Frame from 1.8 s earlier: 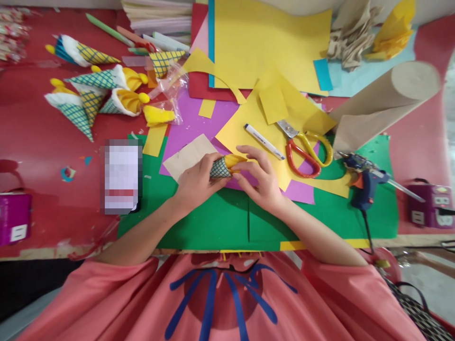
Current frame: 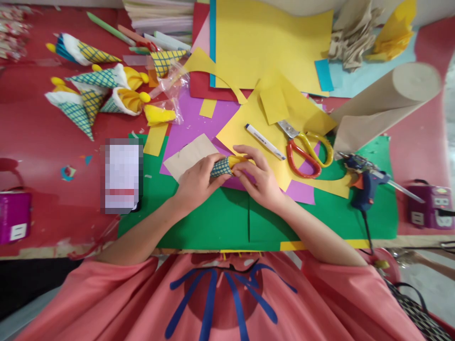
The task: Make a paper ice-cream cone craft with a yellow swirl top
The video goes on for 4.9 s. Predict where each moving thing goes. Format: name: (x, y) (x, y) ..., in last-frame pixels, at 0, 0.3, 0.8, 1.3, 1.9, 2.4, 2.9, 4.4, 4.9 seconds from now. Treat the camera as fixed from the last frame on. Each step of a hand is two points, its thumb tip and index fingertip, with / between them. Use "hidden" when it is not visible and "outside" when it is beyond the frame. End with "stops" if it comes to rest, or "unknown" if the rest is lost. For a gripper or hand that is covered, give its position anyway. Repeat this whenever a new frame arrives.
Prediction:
left hand: (230, 175)/(222, 157) (230, 175)/(222, 157) (230, 175)/(224, 153) (231, 177)/(229, 161) (232, 177)/(230, 164) (230, 177)/(227, 159) stops
right hand: (237, 174)/(232, 172) (238, 174)/(232, 174) (247, 170)/(241, 166) (241, 176)/(237, 170) (236, 176)/(231, 177) (240, 173)/(235, 168) (236, 175)/(231, 175) stops

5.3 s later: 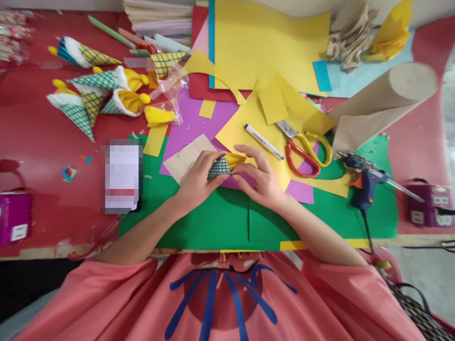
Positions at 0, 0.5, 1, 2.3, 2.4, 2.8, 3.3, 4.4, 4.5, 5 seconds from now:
blue checked paper cone with yellow swirl: (223, 165) (224, 163) (225, 173) (220, 160) (221, 162) (222, 167) (226, 167) (218, 176) (218, 174) (224, 169)
left hand: (229, 175)/(226, 154) (229, 174)/(227, 154) (227, 181)/(225, 157) (225, 172)/(219, 150) (225, 172)/(220, 151) (229, 177)/(225, 157) (231, 177)/(226, 159) (226, 183)/(219, 162) (224, 180)/(218, 160) (222, 180)/(225, 155)
right hand: (235, 177)/(232, 174) (241, 172)/(241, 164) (253, 173)/(248, 170) (260, 162)/(254, 171) (257, 164)/(253, 164) (244, 173)/(238, 167) (242, 168)/(239, 156) (240, 185)/(239, 173) (247, 178)/(242, 168) (237, 178)/(233, 174)

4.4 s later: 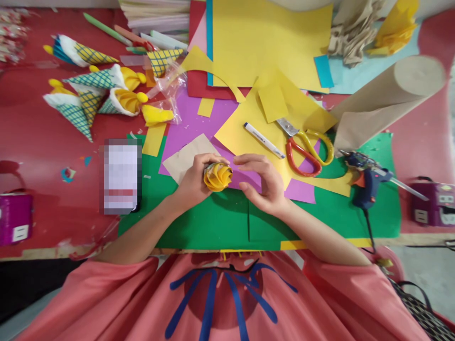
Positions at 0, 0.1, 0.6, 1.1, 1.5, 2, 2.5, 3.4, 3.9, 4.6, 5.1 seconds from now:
blue checked paper cone with yellow swirl: (217, 175) (218, 173) (224, 169) (225, 169) (227, 169) (226, 168) (221, 162) (222, 170) (222, 169) (220, 168) (228, 177)
left hand: (225, 183)/(218, 161) (224, 180)/(217, 159) (221, 180)/(224, 154) (224, 179)/(227, 154) (227, 178)/(228, 152) (223, 176)/(229, 149) (225, 170)/(227, 157) (230, 175)/(229, 171) (231, 176)/(229, 168) (227, 188)/(221, 156) (231, 199)/(232, 162)
right hand: (239, 185)/(238, 173) (246, 177)/(241, 168) (236, 177)/(232, 173) (234, 175)/(232, 178) (235, 173)/(232, 176) (235, 172)/(232, 173) (247, 174)/(247, 162) (238, 176)/(232, 178) (233, 178)/(233, 179) (244, 171)/(239, 157) (230, 188)/(228, 169)

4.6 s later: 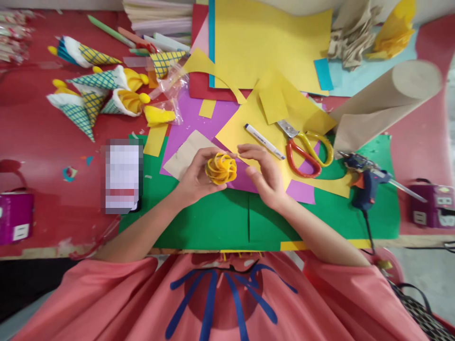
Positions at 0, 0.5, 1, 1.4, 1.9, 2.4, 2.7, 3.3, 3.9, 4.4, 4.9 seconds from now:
blue checked paper cone with yellow swirl: (221, 169) (229, 177) (225, 171) (225, 171) (222, 177) (223, 178) (223, 179) (221, 183) stops
left hand: (228, 188)/(222, 156) (232, 199)/(234, 163) (209, 166)/(213, 166) (215, 165)/(216, 166) (213, 174)/(216, 174) (211, 177)/(217, 174) (213, 176)/(215, 175) stops
right hand: (246, 171)/(240, 157) (231, 188)/(229, 169) (240, 173)/(232, 162) (239, 173)/(228, 163) (231, 184)/(226, 167) (232, 184)/(226, 167) (231, 184)/(225, 169) (231, 185)/(223, 172) stops

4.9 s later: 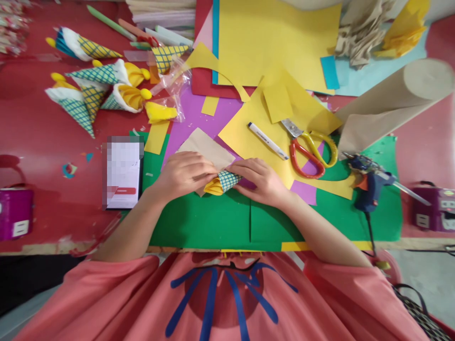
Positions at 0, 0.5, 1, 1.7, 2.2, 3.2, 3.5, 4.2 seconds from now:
blue checked paper cone with yellow swirl: (223, 182) (225, 179) (235, 176) (238, 173) (234, 174) (229, 169) (230, 171) (231, 166)
left hand: (215, 174)/(216, 175) (219, 170)/(219, 172) (222, 181)/(226, 164) (224, 184)/(230, 161) (225, 186)/(225, 163) (213, 172)/(223, 149) (210, 164)/(232, 154) (218, 177)/(217, 163)
right hand: (233, 186)/(225, 171) (233, 185)/(228, 168) (233, 188)/(227, 163) (235, 185)/(229, 168) (235, 185)/(231, 157) (230, 184)/(229, 158) (231, 186)/(228, 160) (234, 178)/(231, 156)

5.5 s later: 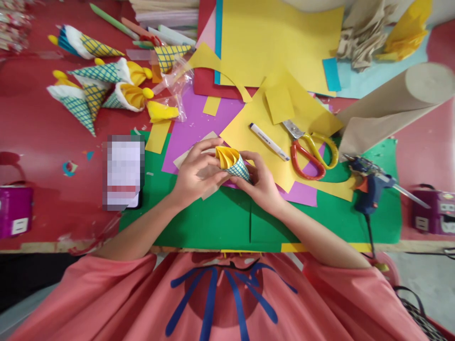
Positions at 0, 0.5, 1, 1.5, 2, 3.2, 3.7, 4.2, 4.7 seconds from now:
blue checked paper cone with yellow swirl: (233, 162) (234, 163) (235, 161) (234, 162) (246, 156) (219, 165) (230, 175) (228, 175) (225, 175)
small beige paper sheet: (204, 163) (204, 163) (204, 163) (204, 163) (204, 163) (204, 163) (204, 163) (190, 160) (190, 161)
left hand: (228, 174)/(224, 167) (230, 174)/(226, 170) (227, 172)/(226, 169) (226, 172)/(223, 169) (216, 166)/(208, 162) (226, 183)/(211, 148) (234, 189)/(234, 158) (228, 185)/(234, 158) (228, 183)/(226, 160)
right hand: (231, 180)/(236, 156) (229, 176)/(231, 154) (231, 174)/(232, 154) (231, 174)/(231, 154) (250, 158)/(240, 155) (244, 170)/(239, 156) (239, 188)/(237, 168) (248, 183)/(241, 174) (242, 175)/(240, 173)

